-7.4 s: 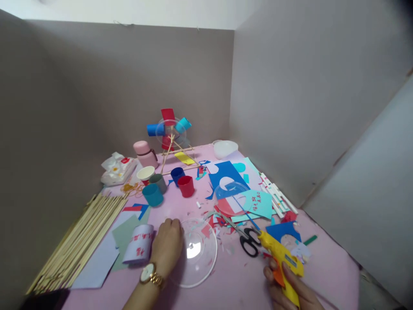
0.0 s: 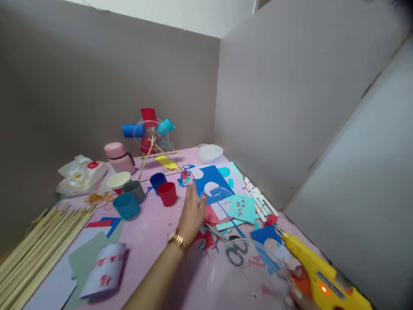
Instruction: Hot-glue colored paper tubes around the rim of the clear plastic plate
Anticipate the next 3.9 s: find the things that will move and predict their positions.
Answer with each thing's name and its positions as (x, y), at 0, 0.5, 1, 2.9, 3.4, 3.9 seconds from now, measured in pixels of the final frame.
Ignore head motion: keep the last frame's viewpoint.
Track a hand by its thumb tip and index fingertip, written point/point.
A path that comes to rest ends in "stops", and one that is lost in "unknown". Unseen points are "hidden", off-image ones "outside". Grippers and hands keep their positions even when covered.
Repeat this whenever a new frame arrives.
clear plastic plate: hidden hidden (233, 288) (164, 247) stops
left hand: (204, 197)/(195, 185) (213, 242)/(198, 227) (197, 265)/(189, 243) (156, 283)/(167, 268) (152, 293)/(165, 280) (154, 290)/(165, 282)

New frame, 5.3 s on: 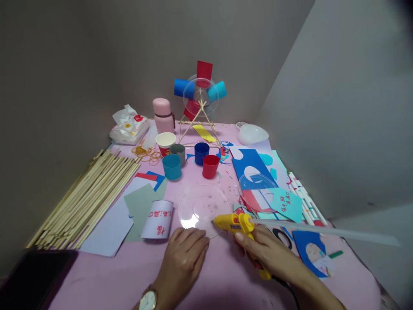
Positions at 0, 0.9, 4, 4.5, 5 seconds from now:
left hand: (204, 244)/(213, 242) (205, 244)/(214, 242) (204, 243)/(213, 243) (204, 244)/(212, 242) (200, 253)/(211, 250)
right hand: (234, 232)/(225, 227) (234, 233)/(242, 254) (238, 247)/(229, 235) (235, 242)/(227, 233) (241, 243)/(256, 266)

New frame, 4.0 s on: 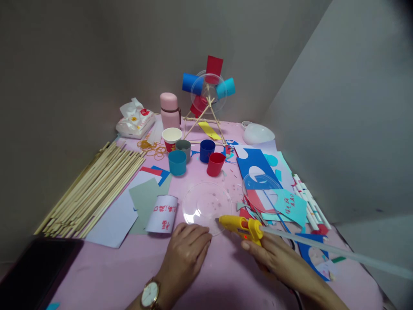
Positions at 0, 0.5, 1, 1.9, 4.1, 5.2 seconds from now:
yellow hot glue gun: (245, 228) (245, 228) (248, 228) (303, 244) (326, 263) (326, 265)
lavender paper tube with red writing: (163, 214) (163, 214) (163, 214) (166, 223) (216, 256) (257, 253)
left hand: (208, 240)/(216, 240) (208, 240)/(216, 239) (204, 249)/(215, 246) (156, 238)/(153, 239) (208, 263)/(198, 262) unknown
right hand: (242, 245)/(234, 233) (240, 240)/(230, 230) (246, 242)/(260, 265) (298, 241)/(275, 244) (319, 273)/(330, 292) (252, 255)/(249, 261)

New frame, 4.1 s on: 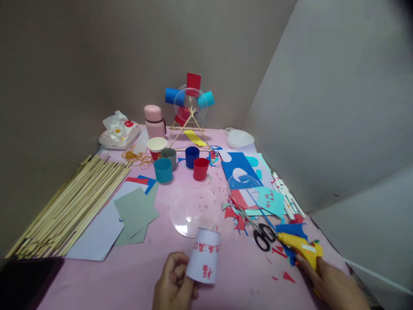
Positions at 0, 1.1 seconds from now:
lavender paper tube with red writing: (203, 256) (242, 248)
right hand: (301, 261)/(311, 277) (236, 250)/(235, 257)

